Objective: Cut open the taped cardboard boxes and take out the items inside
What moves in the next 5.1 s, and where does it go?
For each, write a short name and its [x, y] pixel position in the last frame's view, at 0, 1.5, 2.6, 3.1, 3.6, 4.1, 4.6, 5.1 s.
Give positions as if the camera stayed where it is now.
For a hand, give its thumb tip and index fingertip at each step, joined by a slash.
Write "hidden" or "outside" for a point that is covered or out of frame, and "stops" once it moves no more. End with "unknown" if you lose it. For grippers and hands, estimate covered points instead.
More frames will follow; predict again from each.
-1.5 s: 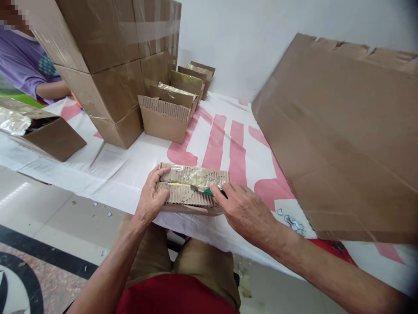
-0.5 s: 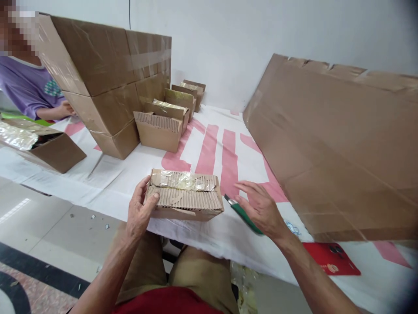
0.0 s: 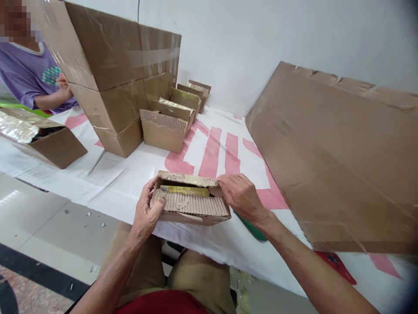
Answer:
small cardboard box with torn corrugated flaps: [191, 199] [192, 197] [189, 193] [190, 200] [193, 201] [193, 204] [207, 184] [220, 188]
yellow snack box: [186, 190] [186, 190] [186, 190] [186, 190] [183, 193] [276, 184] [288, 198] [206, 184]
left hand: [164, 197]/[158, 178] [183, 161]/[179, 161] [173, 171]/[170, 167] [162, 177]/[158, 166] [169, 202]/[163, 180] [176, 214]/[159, 187] [199, 189]/[183, 170] [173, 193]/[164, 169]
right hand: [221, 181]/[217, 186] [208, 173]/[199, 169] [207, 209]/[208, 195] [205, 245]/[201, 240] [197, 197]/[192, 183] [310, 196]/[311, 182] [334, 204]/[326, 185] [283, 200]/[269, 164]

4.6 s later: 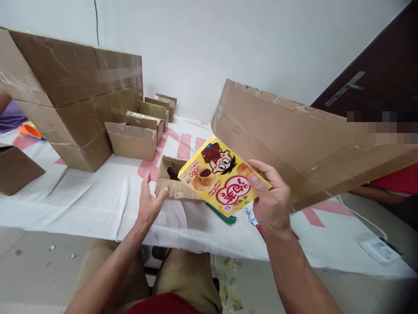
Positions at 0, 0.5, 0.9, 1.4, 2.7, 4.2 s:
small cardboard box with torn corrugated flaps: [175, 181] [187, 182] [187, 182] [187, 182] [187, 182] [192, 183]
yellow snack box: [224, 175] [162, 174] [157, 137] [65, 182] [130, 149] [133, 150]
left hand: [167, 186]/[153, 172] [135, 187]/[129, 170] [122, 169]/[111, 141] [54, 198]/[54, 193] [123, 164]/[118, 152] [145, 194]/[155, 179]
right hand: [247, 173]/[247, 163] [211, 174]/[208, 153] [189, 169]/[202, 141] [112, 199]/[112, 168] [134, 174]/[141, 158] [225, 178]/[221, 173]

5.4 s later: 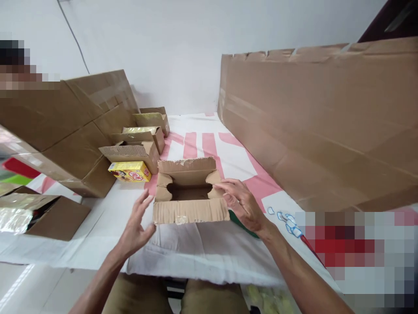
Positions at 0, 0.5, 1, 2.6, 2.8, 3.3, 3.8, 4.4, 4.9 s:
small cardboard box with torn corrugated flaps: [190, 193] [192, 191] [190, 195] [124, 178] [129, 172] [131, 164] [133, 155] stops
small cardboard box with shiny tape: [41, 216] [41, 216] [41, 216] [41, 216] [41, 216] [41, 216] [41, 216] [103, 195] [181, 200]
left hand: [154, 217]/[155, 196] [162, 189]/[155, 180] [155, 197]/[155, 190] [137, 192]/[119, 187] [140, 184]/[124, 180] unknown
right hand: [224, 194]/[212, 188] [224, 192]/[226, 167] [214, 187]/[208, 178] [146, 202]/[148, 184] [148, 201]/[148, 186] [151, 200]/[148, 191] [142, 200]/[141, 197] [75, 195]/[86, 184] [184, 191]/[180, 187]

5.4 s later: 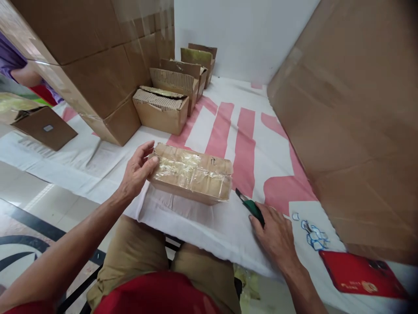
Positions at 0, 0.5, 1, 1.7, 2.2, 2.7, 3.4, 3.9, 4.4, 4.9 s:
green utility knife: [253, 208] [275, 205] [187, 155] [180, 149] [194, 153] [277, 174] [248, 215] stops
small cardboard box with shiny tape: [191, 174] [191, 175] [184, 176] [191, 177] [196, 177] [194, 178] [191, 180] [186, 184] [189, 188] [189, 197]
red and clear rice cracker bag: hidden hidden hidden hidden hidden hidden [185, 172] [185, 172] [185, 172] [190, 180]
left hand: [158, 158]/[154, 145] [157, 159]/[157, 143] [147, 154]/[163, 151] [156, 156]/[164, 152] [159, 158]/[166, 154] [159, 158]/[165, 153] [155, 176]/[149, 173] [150, 189]/[146, 190] [147, 190]/[144, 193] [144, 189]/[148, 184]
right hand: [254, 213]/[253, 204] [276, 201]/[265, 193] [193, 154]/[194, 162] [184, 152]/[196, 160] [197, 155]/[215, 159] [275, 168]/[275, 171] [240, 198]/[229, 187] [195, 180]/[191, 174] [198, 182]/[195, 170] [209, 163]/[216, 169]

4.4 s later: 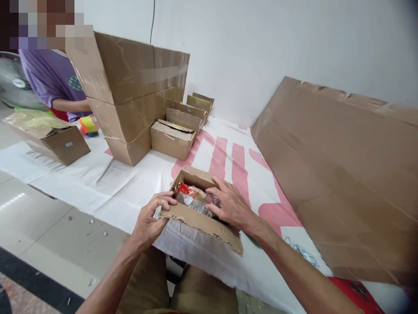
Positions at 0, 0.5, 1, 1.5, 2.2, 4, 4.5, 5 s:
small cardboard box with shiny tape: [199, 210] [202, 218] [203, 231] [206, 203] [197, 227] stops
red and clear rice cracker bag: [195, 198] [210, 202] [236, 215] [397, 230] outside hidden outside outside
left hand: [168, 209]/[167, 212] [166, 208]/[170, 204] [171, 208]/[174, 205] [180, 178]/[181, 174] [174, 229]/[168, 201] unknown
right hand: [207, 204]/[204, 193] [227, 188]/[229, 194] [262, 199]/[256, 201] outside outside unknown

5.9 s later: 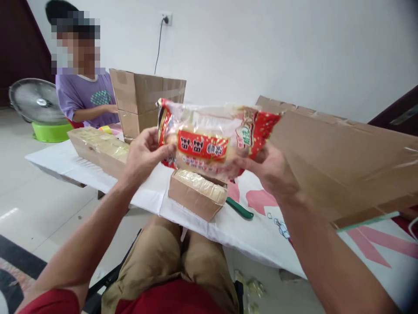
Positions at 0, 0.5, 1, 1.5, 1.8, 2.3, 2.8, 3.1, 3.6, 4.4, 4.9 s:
small cardboard box with shiny tape: [198, 192] [198, 192] [198, 192] [198, 192] [198, 192] [198, 192] [198, 192] [198, 192] [198, 192] [205, 182] [202, 188]
red and clear rice cracker bag: [212, 140] [195, 121] [191, 130] [196, 139] [196, 142] [191, 142] [186, 120] [185, 133] [178, 145] [175, 147] [175, 147]
left hand: [178, 146]/[168, 136] [171, 131]/[166, 124] [170, 140]/[165, 136] [175, 150]/[169, 148] [174, 152]/[168, 149] [168, 151]/[163, 148] [165, 127]/[158, 124] [168, 136]/[165, 132] [174, 151]/[170, 147] [179, 173]/[173, 167] [180, 190]/[170, 185]
right hand: [233, 161]/[238, 146] [212, 133]/[215, 127] [209, 142]/[210, 134] [212, 133]/[209, 133] [212, 138]/[206, 131] [212, 132]/[211, 134] [205, 130]/[207, 133] [197, 145]/[199, 144] [182, 153]/[183, 154] [229, 183]/[223, 176] [217, 209]/[228, 182]

